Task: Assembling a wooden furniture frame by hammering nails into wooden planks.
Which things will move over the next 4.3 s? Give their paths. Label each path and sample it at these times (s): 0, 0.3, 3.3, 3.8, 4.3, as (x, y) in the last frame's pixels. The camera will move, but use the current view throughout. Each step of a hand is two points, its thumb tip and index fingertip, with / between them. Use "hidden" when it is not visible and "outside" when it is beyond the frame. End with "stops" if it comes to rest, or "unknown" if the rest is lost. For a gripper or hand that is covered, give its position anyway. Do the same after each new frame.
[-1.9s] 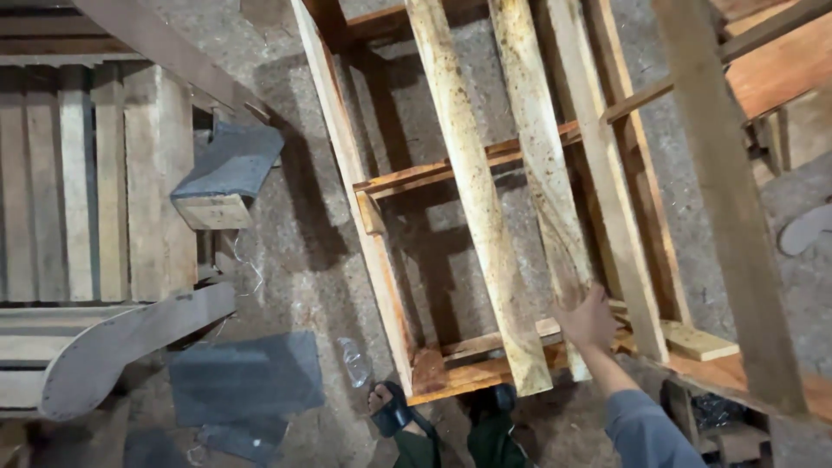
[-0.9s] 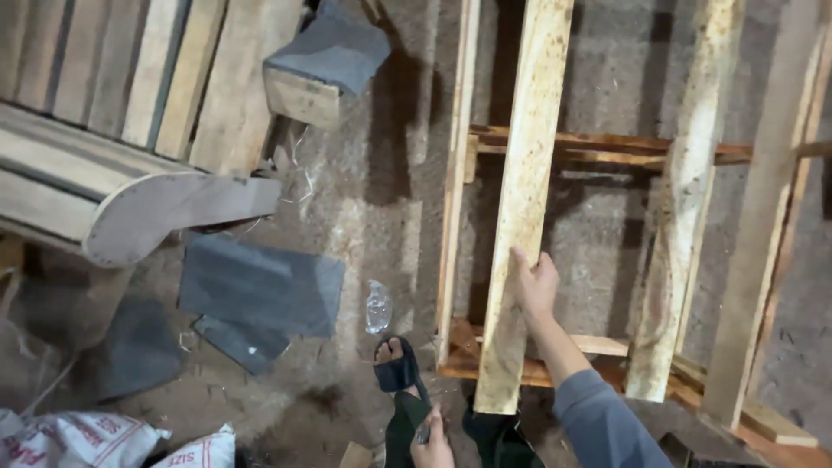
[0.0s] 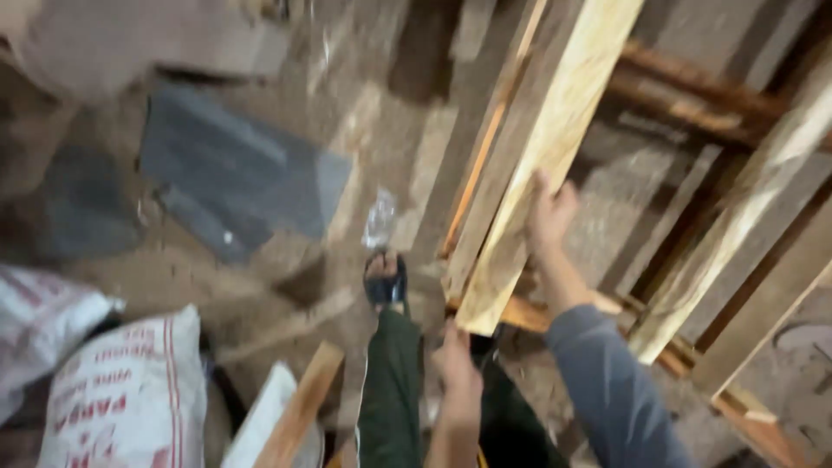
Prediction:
pale yellow wooden plank: (591, 52) (597, 93) (569, 63) stops

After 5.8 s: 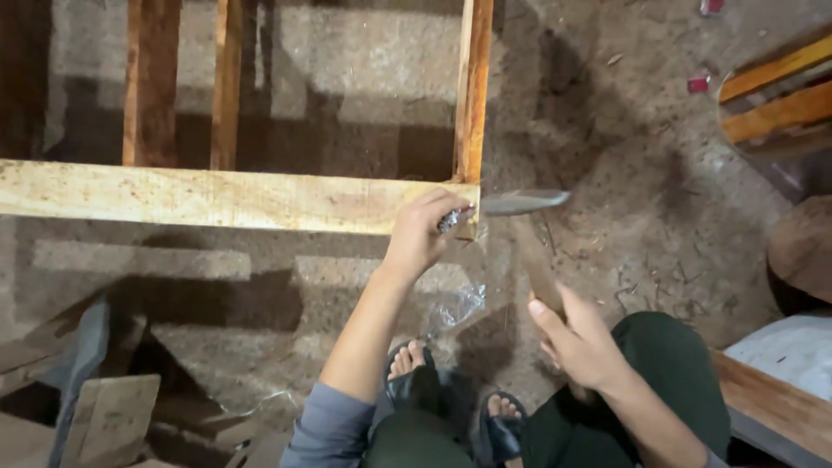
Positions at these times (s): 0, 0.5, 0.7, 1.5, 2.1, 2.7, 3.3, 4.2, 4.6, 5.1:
pale yellow wooden plank: (195, 198) (195, 198) (195, 198) (195, 198) (195, 198) (143, 143) (161, 163) (174, 161) (182, 162) (187, 172)
wooden-handled hammer: (539, 266) (523, 277) (533, 283) (623, 256) (594, 244) (592, 263) (544, 276) (549, 265) (547, 266) (556, 265)
bunch of steel nails: (451, 220) (457, 232) (459, 227) (353, 236) (377, 281) hidden hidden hidden hidden hidden
left hand: (460, 224)/(466, 209) (460, 236)/(469, 217) (464, 241)/(470, 217) (322, 201)/(369, 209) (362, 257)/(379, 253) (468, 231)/(471, 146) (485, 226)/(472, 152) (477, 228)/(474, 173) (477, 235)/(472, 171) (473, 234)/(461, 169)
right hand: (537, 307)/(531, 303) (524, 316)/(536, 305) (535, 317)/(539, 309) (621, 324)/(582, 231) (559, 303)/(547, 263) (560, 309)/(548, 275) (525, 305)/(508, 292) (525, 299)/(515, 286) (524, 296)/(514, 287) (539, 298)/(537, 302)

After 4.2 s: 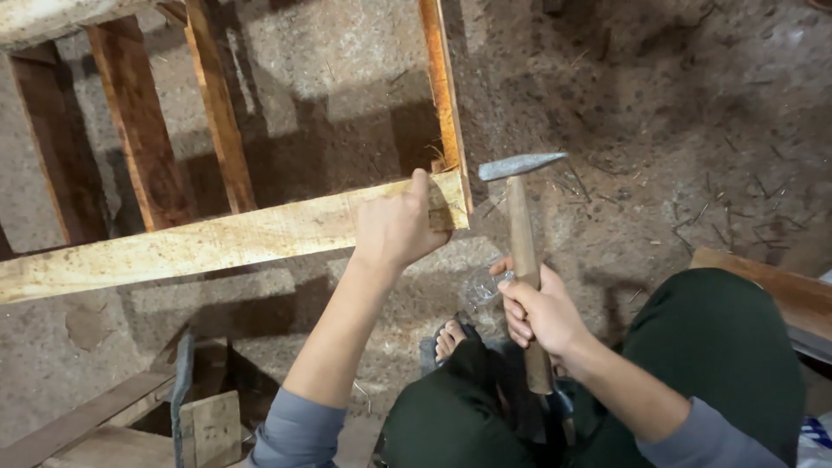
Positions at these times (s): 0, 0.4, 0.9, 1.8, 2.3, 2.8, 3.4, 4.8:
pale yellow wooden plank: (208, 246) (210, 246) (205, 255) (194, 269) (192, 279) (196, 272) (199, 285) (152, 298)
wooden-handled hammer: (523, 244) (522, 246) (530, 242) (511, 285) (740, 394) (509, 278) (796, 329) (552, 215)
left hand: (442, 229)/(419, 180) (445, 235)/(419, 178) (443, 234)/(410, 180) (425, 227)/(419, 194) (431, 239)/(415, 200) (441, 238)/(421, 196) (416, 235)/(406, 199) (436, 213)/(433, 205)
right hand: (504, 285)/(495, 273) (504, 282)/(495, 274) (521, 280)/(522, 284) (516, 321)/(523, 330) (534, 328)/(542, 341) (519, 305)/(524, 309) (519, 288)/(534, 303) (530, 265)/(534, 263)

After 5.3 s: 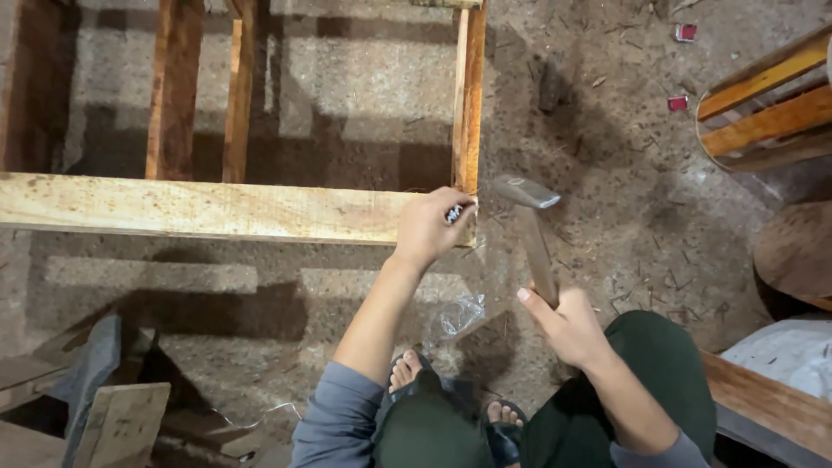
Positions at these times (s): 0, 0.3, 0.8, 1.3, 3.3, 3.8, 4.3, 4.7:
wooden-handled hammer: (538, 257) (531, 262) (572, 263) (528, 264) hidden (448, 380) (434, 315) (433, 271)
bunch of steel nails: (454, 214) (453, 218) hidden hidden hidden (337, 440) (283, 410) (272, 191)
left hand: (475, 209)/(470, 203) (472, 214)/(467, 206) (445, 182)/(430, 191) (436, 173)/(422, 187) (584, 376)/(584, 351) (343, 416)/(374, 425) (301, 432)/(309, 405) (295, 194)/(294, 179)
right hand: (523, 295)/(529, 310) (519, 299)/(528, 306) (540, 309)/(545, 317) (533, 304)/(535, 316) unknown

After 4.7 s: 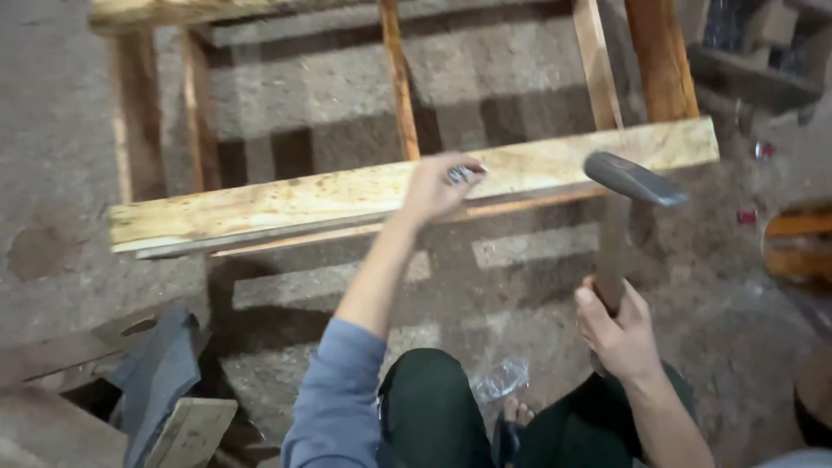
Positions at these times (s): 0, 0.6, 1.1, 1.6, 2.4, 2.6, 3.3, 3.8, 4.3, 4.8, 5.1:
wooden-handled hammer: (614, 247) (547, 234) (517, 230) (541, 232) (506, 226) (542, 212) (563, 254) (530, 232) (595, 211) (511, 265) (649, 262)
left hand: (480, 179)/(479, 167) (473, 187)/(472, 179) (469, 194)/(468, 184) (408, 215)/(383, 166) (409, 209)/(382, 157) (401, 208)/(385, 159) (409, 170)/(404, 187) (402, 223)/(390, 175) (393, 224)/(386, 177) (386, 207)/(385, 180) (393, 206)/(392, 180)
right hand: (582, 294)/(583, 294) (540, 274)/(544, 288) (515, 265)/(526, 276) (531, 274)/(545, 290) (504, 268)/(514, 280) (523, 262)/(524, 273) (531, 297)/(534, 303) (518, 284)/(522, 290) (521, 263)/(524, 274) (504, 293)/(513, 307) (546, 288)/(548, 307)

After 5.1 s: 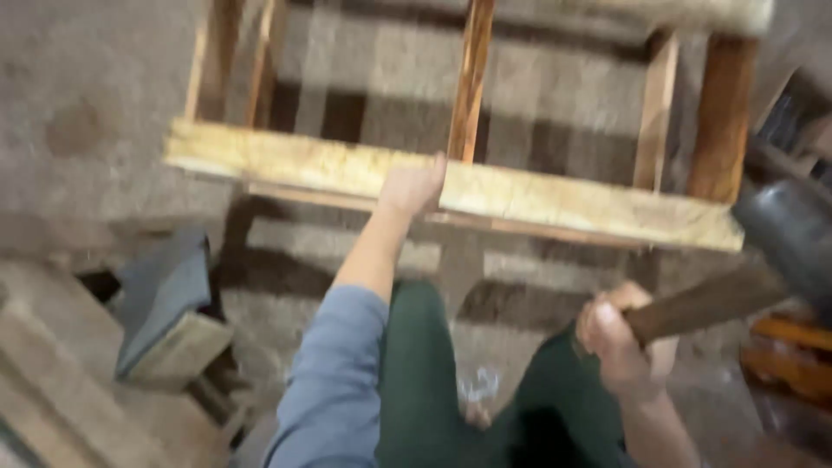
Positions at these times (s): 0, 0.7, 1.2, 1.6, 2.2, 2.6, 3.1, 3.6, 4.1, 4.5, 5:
wooden-handled hammer: (715, 299) (752, 304) (754, 297) (619, 221) (552, 219) (603, 215) (721, 319) (646, 229) (648, 237) (543, 235) (546, 240)
left hand: (434, 179)/(439, 151) (428, 181)/(432, 156) (428, 187)/(430, 148) (427, 206)/(427, 161) (428, 198)/(426, 166) (423, 192)/(429, 161) (433, 206)/(434, 169) (425, 192)/(429, 160) (423, 201)/(421, 160) (428, 190)/(420, 159) (509, 268)/(529, 269)
right hand: (597, 298)/(592, 317) (638, 298)/(631, 298) (613, 285)/(612, 296) (559, 260)/(569, 273) (554, 269)/(566, 275) (583, 274)/(589, 275) (625, 311)/(623, 316) (565, 275)/(567, 279) (566, 268)/(569, 285) (520, 277)/(523, 284) (513, 288)/(510, 286)

